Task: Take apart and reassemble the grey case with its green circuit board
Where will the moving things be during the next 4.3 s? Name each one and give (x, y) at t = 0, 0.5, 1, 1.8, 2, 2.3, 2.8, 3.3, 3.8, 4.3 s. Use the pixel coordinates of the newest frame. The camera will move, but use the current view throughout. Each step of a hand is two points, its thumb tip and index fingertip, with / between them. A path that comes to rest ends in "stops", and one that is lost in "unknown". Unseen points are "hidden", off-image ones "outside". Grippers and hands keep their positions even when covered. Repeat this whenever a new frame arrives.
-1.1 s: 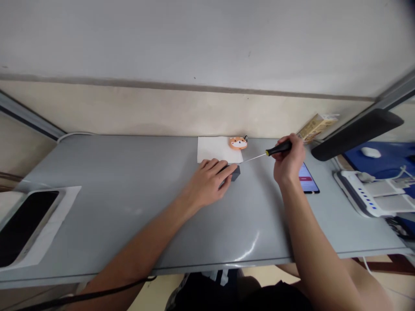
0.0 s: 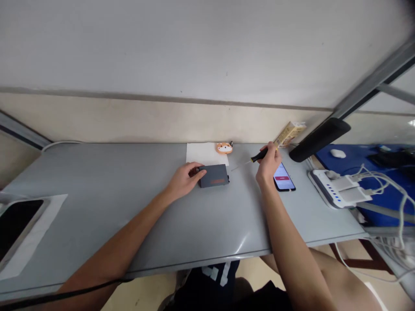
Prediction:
black and yellow screwdriver: (256, 158) (243, 182) stops
left hand: (205, 171)/(204, 170) (206, 172)/(206, 170) (205, 172)/(206, 171) (203, 174)/(210, 173) (204, 176)/(211, 177) stops
right hand: (271, 142)/(262, 152) (251, 170)/(246, 179) (253, 170)/(248, 180) (252, 170)/(247, 179) (251, 171)/(247, 180) (253, 171)/(248, 179) (251, 171)/(247, 180) (255, 168)/(249, 178) stops

